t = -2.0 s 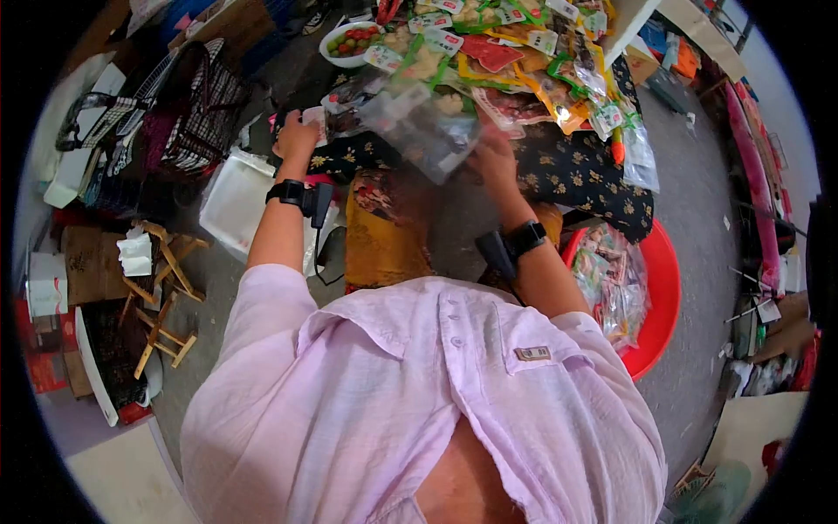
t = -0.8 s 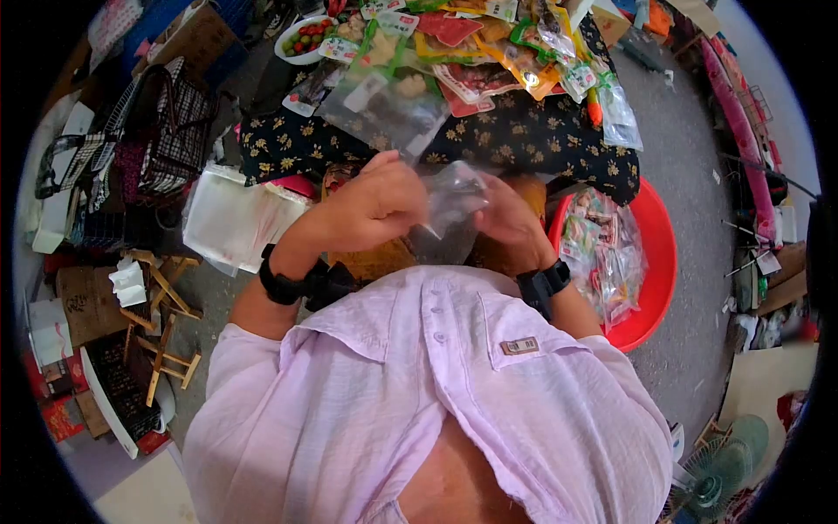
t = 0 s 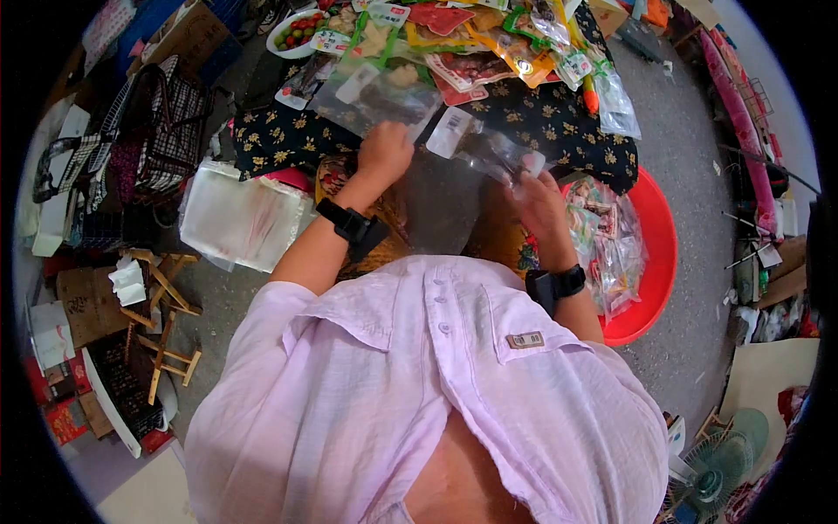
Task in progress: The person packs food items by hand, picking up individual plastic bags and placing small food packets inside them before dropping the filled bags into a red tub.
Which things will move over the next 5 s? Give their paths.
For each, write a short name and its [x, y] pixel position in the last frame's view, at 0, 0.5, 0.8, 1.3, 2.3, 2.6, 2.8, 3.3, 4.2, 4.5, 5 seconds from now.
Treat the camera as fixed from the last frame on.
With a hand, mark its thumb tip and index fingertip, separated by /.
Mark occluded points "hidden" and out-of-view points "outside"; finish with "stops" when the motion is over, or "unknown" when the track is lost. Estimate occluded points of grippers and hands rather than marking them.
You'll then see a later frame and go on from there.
clear plastic bag with dark snack packet: [377, 100] [378, 97] [380, 100] [372, 101] [369, 105] [341, 80] [361, 118] [492, 224] [610, 284] [605, 285] hidden
clear packet of dark food with white label: [484, 147] [483, 141] [466, 139] [384, 113] [374, 111] [339, 90] [361, 125] [478, 223] [604, 282] hidden hidden
left hand: [410, 143]/[400, 137] [411, 130]/[406, 131] [417, 130]/[409, 131] [416, 140]/[409, 139] [388, 144]/[392, 129] [318, 64]/[325, 58] [320, 72]/[331, 64] [434, 156]/[451, 152] [410, 177]/[410, 174] [383, 170]/[383, 165] [277, 190]/[273, 187]
right hand: [526, 173]/[525, 164] [522, 170]/[522, 159] [502, 163]/[501, 149] [423, 137]/[421, 138] [427, 145]/[425, 143] [449, 124]/[445, 120] [476, 97]/[479, 80] [492, 195]/[496, 181] [632, 284]/[631, 285] [620, 309]/[622, 309] [593, 211]/[592, 206]

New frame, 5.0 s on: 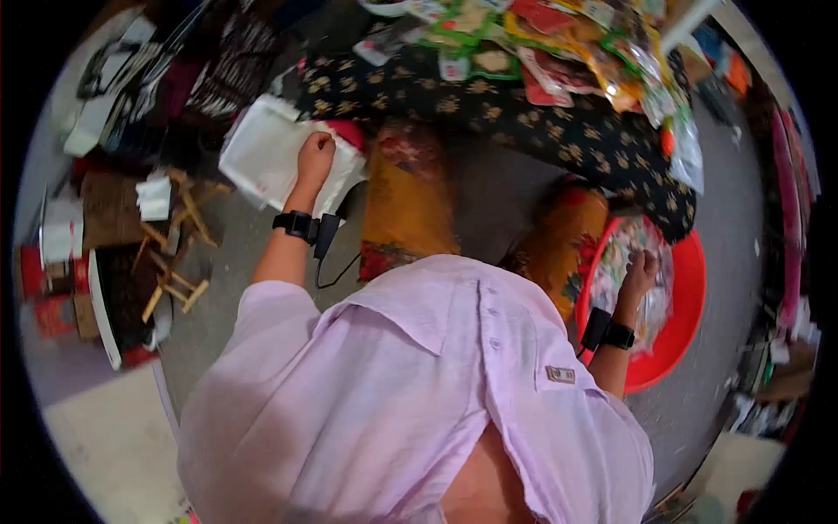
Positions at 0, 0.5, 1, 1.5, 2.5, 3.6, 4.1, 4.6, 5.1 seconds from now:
clear plastic bag: hidden hidden hidden [297, 109] [396, 85] [402, 72] [408, 70] [412, 69] [416, 68]
red and white packet of brown food: [560, 75] [560, 75] [560, 75] [560, 75] [560, 75] [618, 68] [690, 275] [683, 316] [641, 316]
left hand: [332, 141]/[328, 137] [276, 165]/[271, 158] [271, 159]/[270, 162] [310, 138]/[307, 137] [396, 115]/[396, 92] [442, 98]/[442, 88] [444, 98]/[444, 81] stops
right hand: [640, 253]/[640, 248] [582, 202]/[585, 195] [571, 198]/[574, 191] [533, 152]/[535, 143] [432, 121]/[433, 116] [671, 75]/[670, 76] [727, 305]/[723, 299] [697, 320]/[695, 321] [660, 324]/[662, 323]

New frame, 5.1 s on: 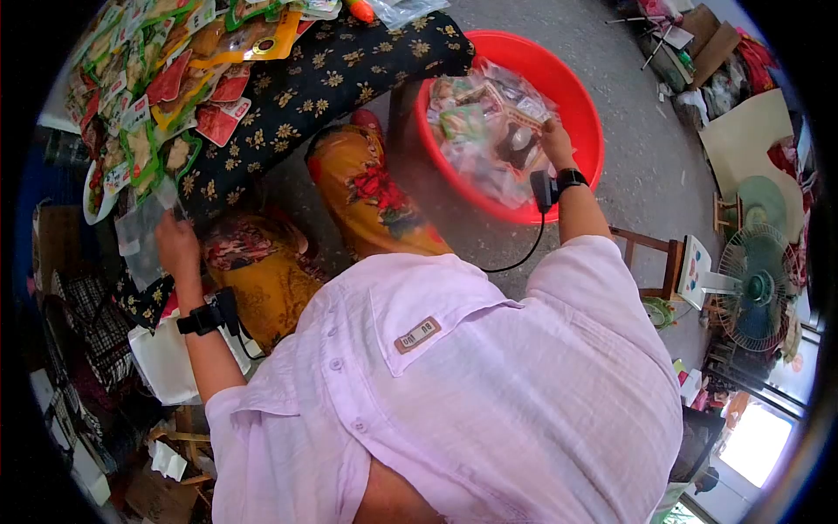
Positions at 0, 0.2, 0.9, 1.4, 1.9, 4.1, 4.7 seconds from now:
clear plastic bag: [147, 229] [146, 231] [143, 242] [142, 246] [142, 246] [146, 236] [141, 244]
red and white packet of brown food: [522, 141] [532, 123] hidden hidden hidden [503, 145] [503, 145]
yellow-orange food packet: [249, 41] [249, 41] [249, 41] [234, 39] [171, 37] [529, 100] [472, 125]
right hand: [543, 130]/[544, 128] [554, 128]/[554, 125] [364, 33]/[362, 31] [268, 48]/[273, 47] [211, 11]/[216, 1] [549, 119]/[548, 125] [275, 101]/[277, 97]

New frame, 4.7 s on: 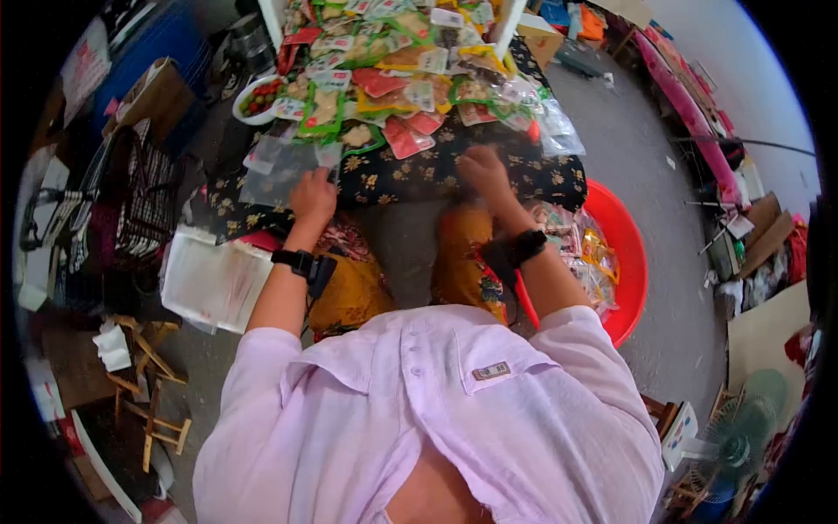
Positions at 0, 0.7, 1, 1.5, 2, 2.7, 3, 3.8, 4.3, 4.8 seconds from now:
clear plastic bag: [288, 170] [248, 183] [262, 187] [295, 168] [321, 165] [323, 165] [325, 164] [327, 172] [328, 174] [322, 169]
green packet of pale food: [356, 138] [351, 141] [349, 142] [390, 162] [401, 175] [397, 177] [396, 177] [395, 180] [364, 173] [331, 163]
left hand: [325, 183]/[323, 170] [280, 183]/[273, 175] [294, 191]/[288, 183] [333, 177]/[330, 166] [363, 173]/[358, 169] [368, 180]/[366, 176] [368, 179]/[367, 176] [371, 179]/[369, 174] stops
right hand: [465, 157]/[465, 155] [375, 136]/[379, 123] [372, 141]/[378, 132] [416, 142]/[414, 131] [405, 142]/[403, 130] [413, 156]/[419, 141] [417, 192]/[417, 176] [413, 195]/[405, 179] [403, 201]/[399, 190] [382, 168]/[380, 170]

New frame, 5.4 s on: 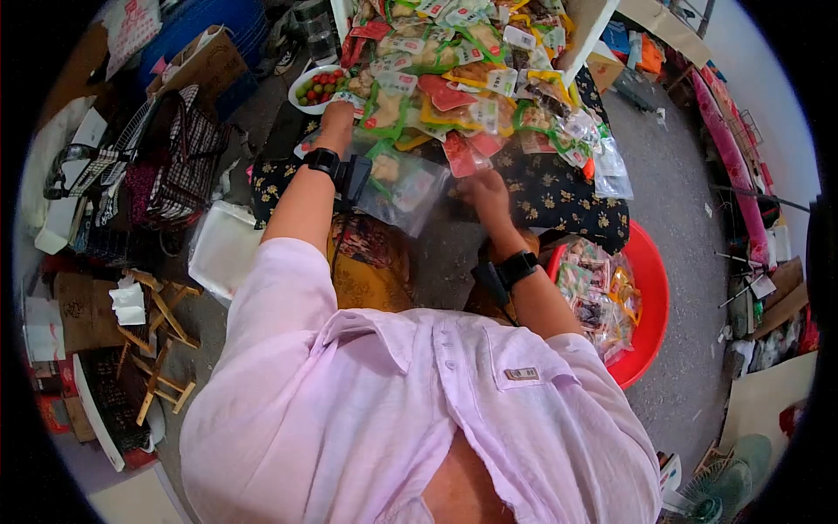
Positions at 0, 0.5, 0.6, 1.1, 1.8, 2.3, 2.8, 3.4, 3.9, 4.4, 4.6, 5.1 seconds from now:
clear plastic bag: [397, 186] [397, 186] [397, 186] [397, 186] [397, 186] [397, 186] [384, 181] [385, 183] stops
green packet of pale food: [393, 176] [393, 176] [393, 176] [393, 176] [393, 176] [393, 176] [391, 175] [391, 174] [381, 173] [383, 170] [381, 174] [375, 173]
green packet of pale food: [357, 89] [361, 84] [358, 87] [396, 176] [425, 188] [442, 195] [477, 204] [444, 202] [404, 192] [378, 193] [373, 195] [359, 189]
left hand: [351, 112]/[346, 109] [347, 70]/[342, 69] [344, 72]/[340, 70] [348, 149]/[355, 145] [436, 207]/[435, 201] [466, 252]/[465, 248] [426, 217]/[416, 208] [425, 205]/[420, 203] [422, 214]/[418, 212] [413, 220]/[412, 217] [412, 228]/[409, 216] [384, 208]/[392, 191]
right hand: [472, 179]/[471, 177] [470, 180]/[470, 178] [471, 179]/[471, 177] [434, 202]/[448, 167] [431, 241]/[439, 200] [465, 217]/[461, 203] [501, 217]/[497, 206] [460, 219]/[456, 209] [440, 202]/[438, 202] [414, 196]/[409, 195] [410, 205]/[405, 201] [439, 201]/[434, 198]

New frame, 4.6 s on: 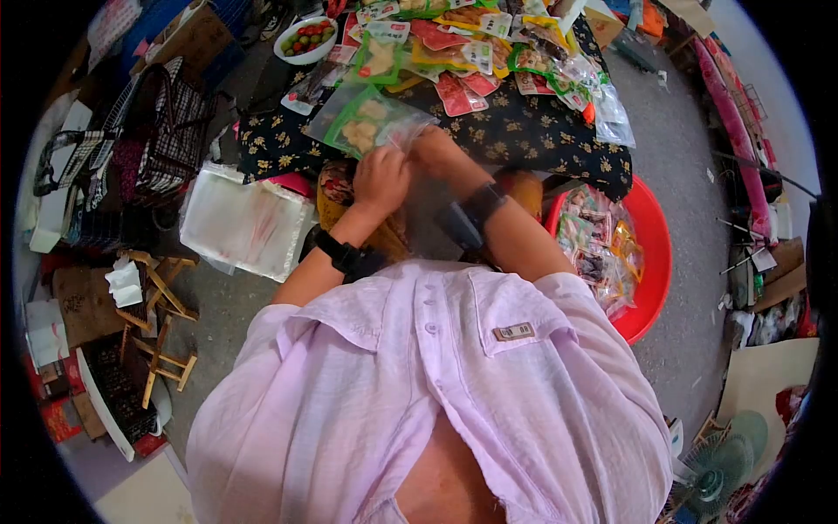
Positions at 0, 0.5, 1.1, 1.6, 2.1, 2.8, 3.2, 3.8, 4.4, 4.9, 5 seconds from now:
clear plastic bag: [368, 123] [368, 122] [433, 179] [531, 223] [640, 254] [605, 305] [608, 297] hidden hidden hidden hidden
green packet of pale food: [371, 111] [363, 109] [417, 185] [530, 217] [616, 250] hidden hidden hidden hidden hidden hidden
green packet of pale food: [363, 134] [347, 126] [407, 189] [521, 219] [603, 246] hidden hidden hidden hidden hidden hidden
left hand: [405, 166]/[401, 154] [374, 145]/[381, 127] [396, 141]/[403, 143] [451, 177]/[458, 176] [478, 188]/[484, 186] [428, 202]/[427, 201] [513, 233]/[524, 222] outside [387, 385]/[407, 370] [237, 207]/[231, 203] [235, 216]/[226, 211]
right hand: [402, 142]/[397, 140] [432, 135]/[427, 133] [441, 147]/[440, 115] [504, 195]/[508, 188] [622, 249]/[624, 243] [626, 317]/[625, 320] [586, 277]/[586, 276] [535, 205]/[536, 195] [531, 209]/[532, 202] stops

